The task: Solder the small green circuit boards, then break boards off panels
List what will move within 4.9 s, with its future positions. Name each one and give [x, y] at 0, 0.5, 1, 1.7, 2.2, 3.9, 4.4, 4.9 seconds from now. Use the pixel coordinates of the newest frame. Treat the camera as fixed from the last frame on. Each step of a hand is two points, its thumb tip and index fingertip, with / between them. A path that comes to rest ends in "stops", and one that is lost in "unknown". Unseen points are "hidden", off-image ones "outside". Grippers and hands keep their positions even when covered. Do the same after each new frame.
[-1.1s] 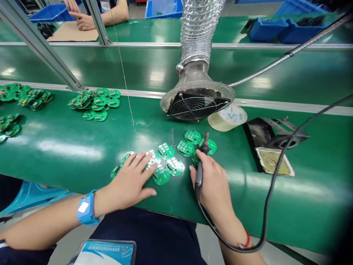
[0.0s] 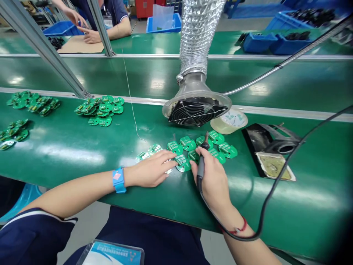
soldering iron: [202, 163] [217, 177] [205, 176] [219, 183] [221, 185] hidden hidden hidden
green four-board circuit panel: [153, 158] [155, 163] [155, 163] [139, 148] [148, 146] [23, 133] [22, 140] [22, 140]
green four-board circuit panel: hidden hidden hidden hidden hidden hidden [83, 103] [140, 157]
thin solder wire: [131, 103] [127, 98] [113, 115] [115, 114] stops
left hand: [166, 175]/[176, 166] [135, 136]/[135, 137] [138, 141]/[137, 142] [131, 149]/[129, 148] [136, 158]/[137, 156] [34, 131]/[25, 131] [76, 105]/[72, 107] [124, 150]/[123, 151]
right hand: [191, 162]/[196, 150] [202, 168]/[206, 156] [193, 170]/[194, 160] [203, 175]/[207, 163] [204, 176]/[207, 165] unknown

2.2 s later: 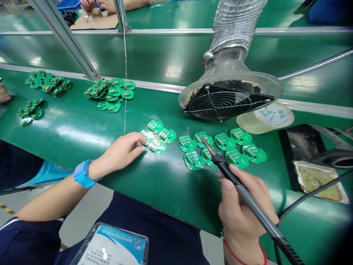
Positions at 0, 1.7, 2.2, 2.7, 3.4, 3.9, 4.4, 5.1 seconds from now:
soldering iron: [243, 193] hidden hidden hidden [261, 190] [239, 184] [247, 188] [194, 180]
green four-board circuit panel: [157, 137] [39, 112] [38, 118] stops
green four-board circuit panel: hidden hidden [91, 84] [147, 148] [161, 157] [160, 156] [163, 150] [164, 150]
thin solder wire: [126, 103] [126, 103] [126, 103] [126, 103] [126, 103] [123, 111] [130, 110] [104, 116]
left hand: [143, 149]/[144, 147] [47, 111]/[39, 110] [85, 86]/[81, 88] [130, 138]/[130, 139] [147, 121]/[153, 112] [138, 155]/[139, 156] [151, 164]/[153, 158] [130, 142]/[128, 146]

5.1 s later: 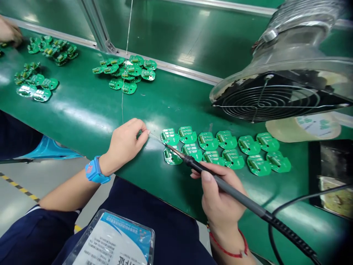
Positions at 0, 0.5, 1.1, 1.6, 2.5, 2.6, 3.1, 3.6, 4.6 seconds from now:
soldering iron: [221, 184] [219, 185] [219, 183] [219, 184] [241, 186] [240, 186] [241, 187] [244, 187] [245, 187]
thin solder wire: [122, 96] [125, 101] [132, 101] [139, 101] [159, 93] [160, 93] [160, 93] [162, 95] [171, 96]
left hand: [146, 131]/[143, 135] [149, 131]/[146, 135] [157, 136]/[153, 139] [161, 140]/[158, 141] [171, 133]/[171, 137] [173, 133]/[172, 137] [174, 135]/[173, 139] [177, 135]/[174, 139] [190, 161]/[186, 161]
right hand: [200, 172]/[200, 165] [198, 172]/[199, 164] [200, 171]/[202, 164] [200, 173]/[202, 164] [219, 173]/[220, 166] [219, 173]/[219, 166] [219, 173]/[221, 166] [223, 172]/[226, 166] [221, 174]/[228, 162]

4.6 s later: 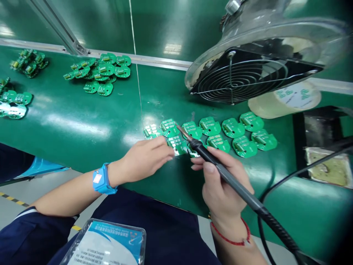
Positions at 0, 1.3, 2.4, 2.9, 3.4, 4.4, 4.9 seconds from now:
soldering iron: [223, 172] [226, 191] [218, 190] [219, 190] [228, 192] [246, 195] [248, 195]
thin solder wire: [138, 92] [100, 115] [106, 117] [112, 116] [117, 111] [141, 105] [145, 102]
left hand: [170, 154]/[169, 155] [125, 157]/[128, 162] [130, 156]/[133, 160] [135, 155]/[140, 159] [142, 154]/[145, 157] [164, 151]/[162, 154] [168, 150]/[164, 153]
right hand: [202, 163]/[207, 149] [203, 181]/[200, 172] [194, 181]/[191, 172] [194, 180]/[191, 171] unknown

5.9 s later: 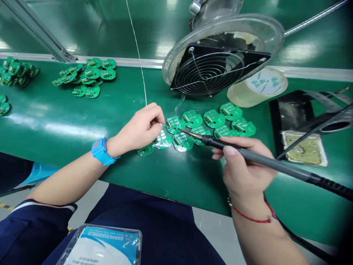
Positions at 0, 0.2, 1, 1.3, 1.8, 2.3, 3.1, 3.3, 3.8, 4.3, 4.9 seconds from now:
soldering iron: [248, 155] [241, 155] [240, 153] [239, 153] [245, 155] [218, 159] [258, 188] [257, 188] [256, 187] [255, 187] [252, 185]
thin solder wire: [143, 77] [143, 76] [147, 82] [142, 84] [138, 82] [149, 80] [129, 85] [129, 87] [132, 88] [132, 90] [134, 91]
left hand: [156, 124]/[160, 127] [159, 124]/[161, 129] [166, 126]/[166, 130] [168, 127]/[166, 132] [172, 131]/[169, 133] [185, 151]/[179, 152] [164, 141]/[162, 147] [165, 141]/[162, 147] [167, 142]/[164, 147] [169, 142]/[165, 147] [173, 146]/[168, 149]
right hand: [221, 144]/[221, 138] [213, 146]/[214, 140] [214, 144]/[216, 137] [212, 145]/[213, 138] [213, 145]/[213, 136] [191, 151]/[193, 135] [235, 177]/[235, 168] unknown

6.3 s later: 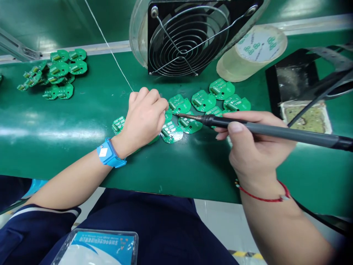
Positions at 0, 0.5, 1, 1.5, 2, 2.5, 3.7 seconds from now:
soldering iron: [256, 129] [259, 129] [258, 129] [294, 155] [289, 158] [287, 158] [284, 157]
thin solder wire: [116, 60] [121, 61] [121, 66] [119, 70] [132, 73] [137, 75] [139, 78]
left hand: [161, 108]/[162, 113] [167, 108]/[166, 112] [171, 110]/[169, 115] [174, 129]/[180, 134] [178, 126]/[177, 132] [183, 128]/[181, 132] [187, 129]/[189, 128]
right hand: [226, 121]/[224, 115] [230, 121]/[229, 113] [229, 121]/[228, 113] [262, 143]/[266, 132] [255, 147]/[253, 139] stops

